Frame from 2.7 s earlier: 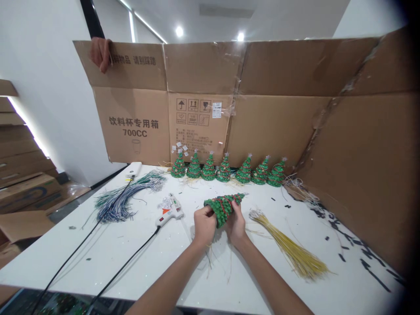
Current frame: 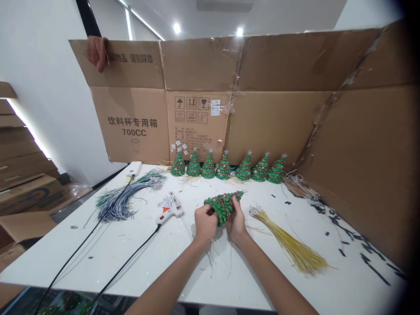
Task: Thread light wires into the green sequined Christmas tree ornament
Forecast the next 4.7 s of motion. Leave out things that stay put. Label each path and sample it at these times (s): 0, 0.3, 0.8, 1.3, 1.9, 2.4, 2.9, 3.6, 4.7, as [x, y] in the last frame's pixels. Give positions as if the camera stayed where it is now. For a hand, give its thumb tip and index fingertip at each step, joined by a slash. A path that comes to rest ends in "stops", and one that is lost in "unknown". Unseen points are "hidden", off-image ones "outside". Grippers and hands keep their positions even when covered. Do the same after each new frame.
green sequined Christmas tree ornament: [222, 206] [222, 205] [219, 205] [221, 206] [221, 206] [221, 206] [222, 206] [221, 206] [232, 204]
left hand: [218, 211]/[221, 213] [217, 210]/[219, 215] [216, 210]/[215, 218] [217, 212]/[215, 219] [217, 213]/[216, 220] [216, 213]/[215, 220] [217, 214]/[216, 220] [216, 211]/[218, 215] [213, 198]/[213, 198]
right hand: [234, 197]/[230, 194] [229, 197]/[230, 195] [224, 201]/[227, 194] [227, 199]/[227, 197] [230, 196]/[225, 193] [231, 196]/[225, 193] [230, 196]/[225, 193] [229, 195]/[225, 192] [234, 195]/[241, 193]

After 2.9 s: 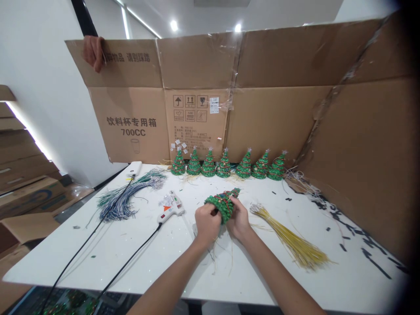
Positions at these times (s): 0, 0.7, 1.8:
green sequined Christmas tree ornament: [222, 204] [221, 204] [232, 202]
left hand: [218, 211]/[217, 218] [217, 209]/[219, 213] [213, 196]/[214, 196]
right hand: [230, 193]/[225, 190] [229, 193]/[225, 190] [235, 192]/[241, 190]

